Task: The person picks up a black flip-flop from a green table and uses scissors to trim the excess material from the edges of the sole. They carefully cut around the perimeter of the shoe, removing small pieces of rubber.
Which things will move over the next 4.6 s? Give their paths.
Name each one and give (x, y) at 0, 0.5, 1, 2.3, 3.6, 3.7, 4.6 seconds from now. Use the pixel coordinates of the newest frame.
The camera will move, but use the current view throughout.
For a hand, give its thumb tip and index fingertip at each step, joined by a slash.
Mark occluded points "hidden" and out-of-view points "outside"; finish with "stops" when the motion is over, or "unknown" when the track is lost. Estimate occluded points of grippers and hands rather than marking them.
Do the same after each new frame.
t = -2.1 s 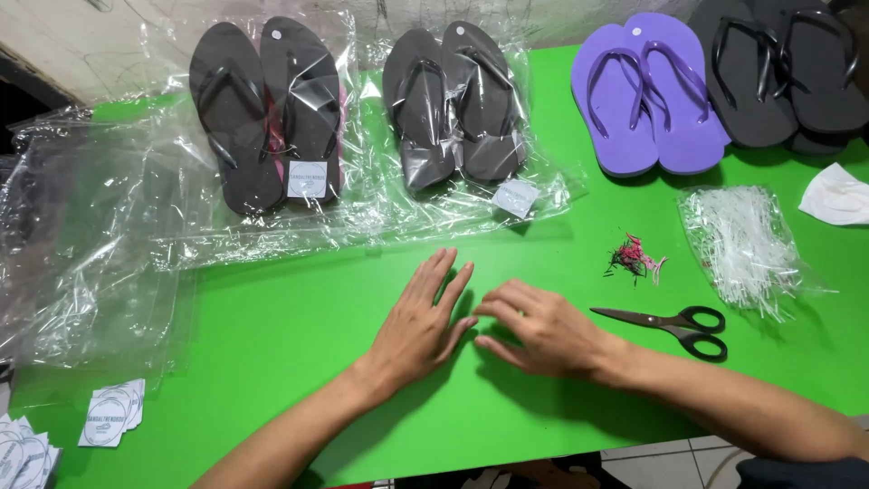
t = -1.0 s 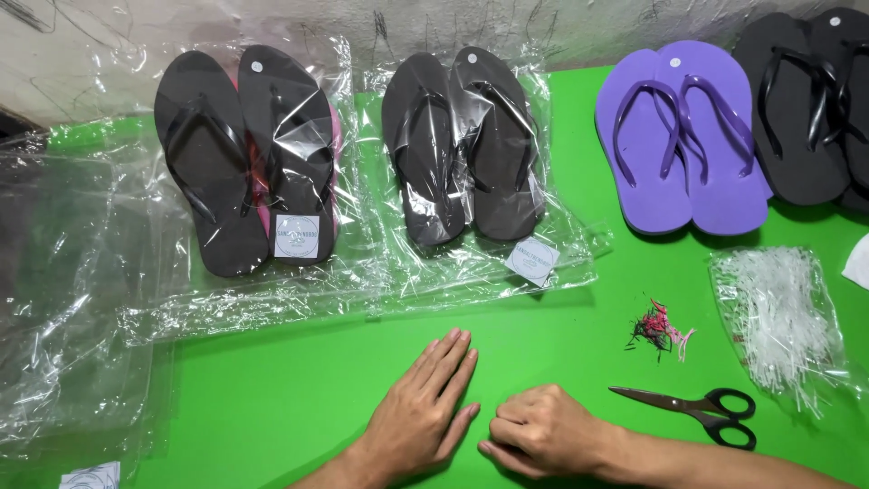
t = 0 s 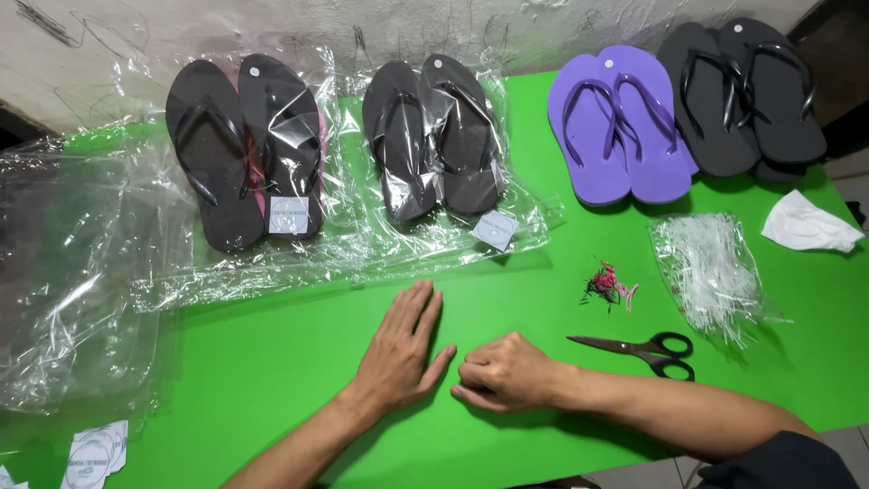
black-handled scissors: (639, 350) (639, 350) (642, 356) (639, 396) (643, 377) (644, 376) (655, 382)
left hand: (455, 348)/(441, 292) (416, 359)/(368, 305) (383, 367)/(312, 323) (559, 335)/(550, 283) (473, 338)/(474, 316) (472, 336)/(473, 312) (449, 312)/(428, 266)
right hand: (455, 384)/(478, 389) (576, 386)/(585, 359) (620, 380)/(631, 332) (632, 405)/(632, 387) (637, 394)/(625, 362) (636, 390)/(628, 359) (589, 267)/(604, 242)

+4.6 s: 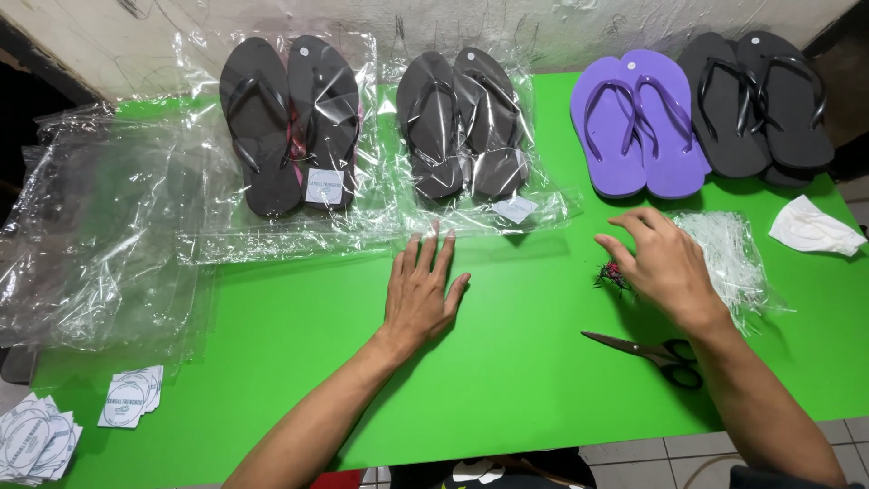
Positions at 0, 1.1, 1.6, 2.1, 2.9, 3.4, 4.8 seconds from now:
plain black flip-flop: (724, 106) (724, 106) (724, 106) (724, 106) (769, 54) (543, 256) (446, 280)
black flip-flop with white size sticker: (787, 101) (784, 84) (789, 84) (809, 65) (699, 116) (540, 190) (486, 394)
left hand: (467, 277)/(450, 234) (466, 279)/(451, 287) (466, 279)/(450, 285) (467, 280)/(450, 284) (468, 281)/(450, 284) (492, 330)/(461, 252) (372, 277)/(393, 303)
right hand: (601, 241)/(615, 221) (758, 88)/(769, 90) (766, 88)/(776, 85) (825, 80)/(821, 73) (834, 25)/(834, 35) (563, 233)/(561, 215) (479, 293)/(476, 285)

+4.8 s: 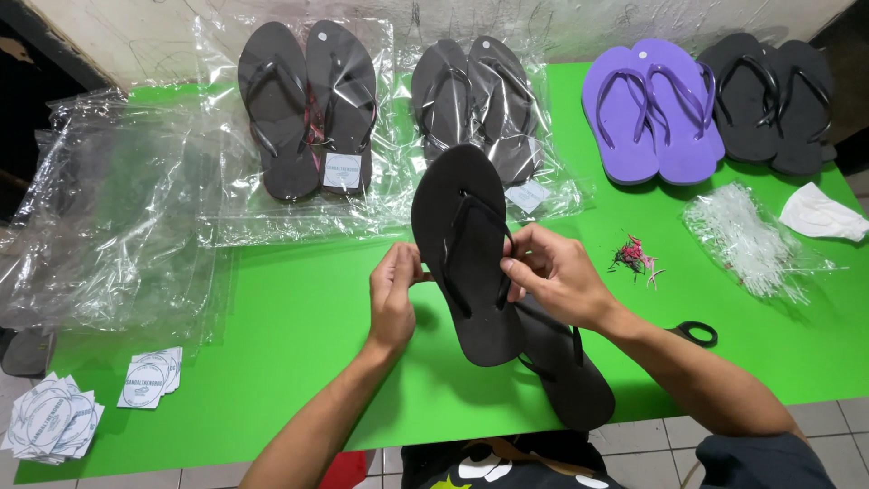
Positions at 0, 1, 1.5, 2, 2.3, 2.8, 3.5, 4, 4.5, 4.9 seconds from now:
plain black flip-flop: (470, 255) (524, 189) (488, 223) (463, 210) (478, 226) (453, 240) (461, 247) (477, 259) (479, 262) (489, 283)
left hand: (401, 248)/(420, 275) (489, 339)/(481, 254) (470, 278)/(490, 257) (390, 257)/(448, 229) (464, 275)/(470, 249) (473, 294)/(445, 251) (471, 280)/(467, 268) (482, 294)/(481, 271) (474, 270)/(484, 270) (500, 327)/(500, 295)
right hand: (506, 266)/(503, 257) (545, 229)/(550, 219) (479, 257)/(480, 213) (456, 372)/(456, 372) (517, 230)/(519, 194) (486, 274)/(460, 268) (546, 217)/(545, 171) (558, 182)/(560, 146) (487, 286)/(495, 267) (493, 271)/(488, 264)

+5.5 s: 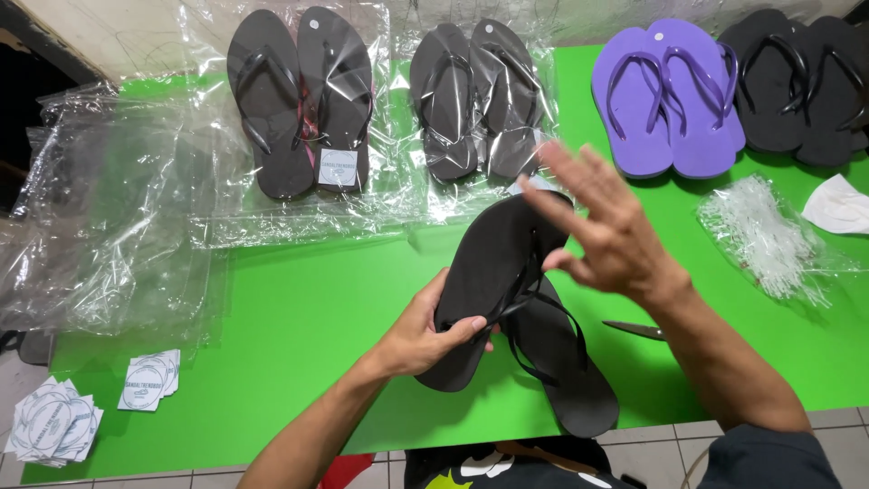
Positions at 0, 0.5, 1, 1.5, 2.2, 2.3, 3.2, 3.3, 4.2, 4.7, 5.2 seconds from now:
plain black flip-flop: (492, 288) (493, 302) (497, 288) (486, 276) (468, 264) (456, 260) (425, 222) (421, 239) (467, 265) (496, 270) (489, 300)
left hand: (491, 324)/(490, 301) (502, 346)/(503, 321) (500, 333)/(498, 307) (481, 312)/(479, 276) (448, 265)/(462, 268) (432, 257)/(450, 263) (402, 250)/(421, 220) (403, 260)/(416, 224) (453, 300)/(462, 246) (488, 345)/(477, 256) (465, 325)/(493, 280)
right hand: (536, 275)/(513, 191) (498, 295)/(501, 222) (564, 231)/(538, 184) (569, 204)/(551, 148) (512, 250)/(502, 176) (475, 288)/(482, 206) (460, 327)/(444, 289) (463, 329)/(444, 297) (492, 302)/(454, 246) (510, 289)/(499, 204) (521, 259)/(522, 230)

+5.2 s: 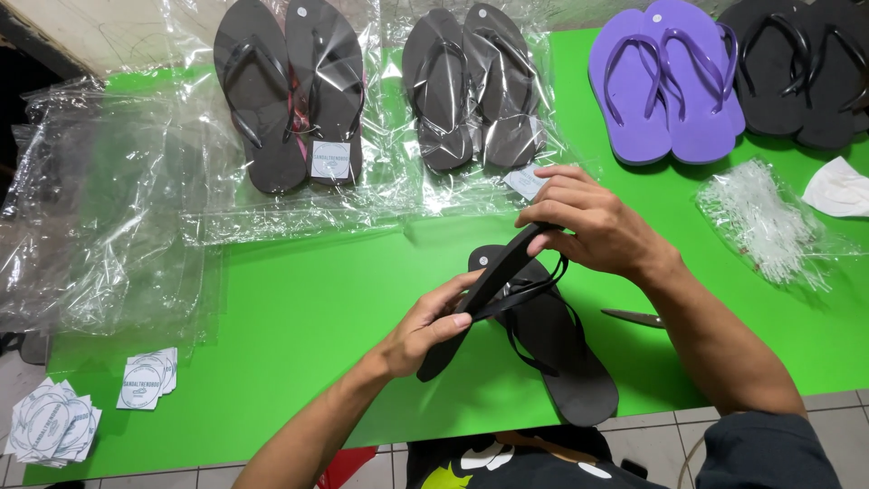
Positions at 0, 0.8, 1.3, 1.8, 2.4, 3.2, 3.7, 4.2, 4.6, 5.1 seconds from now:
plain black flip-flop: (486, 292) (472, 256) (463, 238) (446, 233) (462, 241) (474, 246) (473, 287) (471, 293) (469, 305) (476, 277)
left hand: (462, 319)/(490, 272) (431, 262)/(455, 234) (421, 253)/(439, 229) (402, 253)/(419, 230) (448, 275)/(443, 245) (457, 284)/(432, 253) (419, 265)/(370, 192) (423, 271)/(410, 204) (406, 256)/(403, 211) (419, 258)/(406, 198)
right hand: (518, 250)/(519, 220) (520, 232)/(498, 155) (500, 279)/(512, 297) (450, 319)/(428, 258) (469, 345)/(443, 270) (493, 260)/(495, 241) (499, 292)/(498, 283) (493, 296)/(498, 287) (489, 305)/(491, 295) (499, 284)/(504, 275)

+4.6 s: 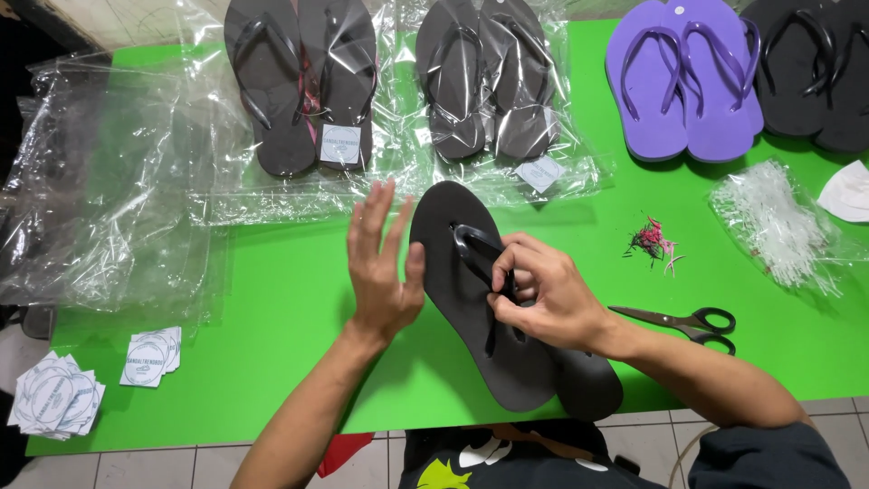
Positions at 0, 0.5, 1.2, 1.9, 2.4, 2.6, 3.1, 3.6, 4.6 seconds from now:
black-handled scissors: (680, 323) (680, 323) (680, 323) (680, 323) (680, 323) (680, 323) (687, 320) (695, 323) (625, 354)
plain black flip-flop: (478, 296) (486, 267) (474, 262) (452, 299) (480, 289) (474, 280) (426, 239) (440, 228) (467, 171)
left hand: (417, 243)/(415, 198) (430, 246)/(419, 185) (484, 299)/(429, 207) (445, 328)/(500, 251) (444, 289)/(497, 248) (448, 276)/(501, 250) (422, 256)/(455, 217) (441, 235)/(464, 204) (480, 188)/(480, 158)
right hand: (498, 297)/(500, 286) (508, 276)/(515, 267) (481, 285)/(492, 229) (533, 240)/(516, 182) (519, 236)/(521, 182) (519, 222)/(528, 172) (694, 334)/(677, 312) (707, 355)/(703, 322) (596, 379)/(606, 338)

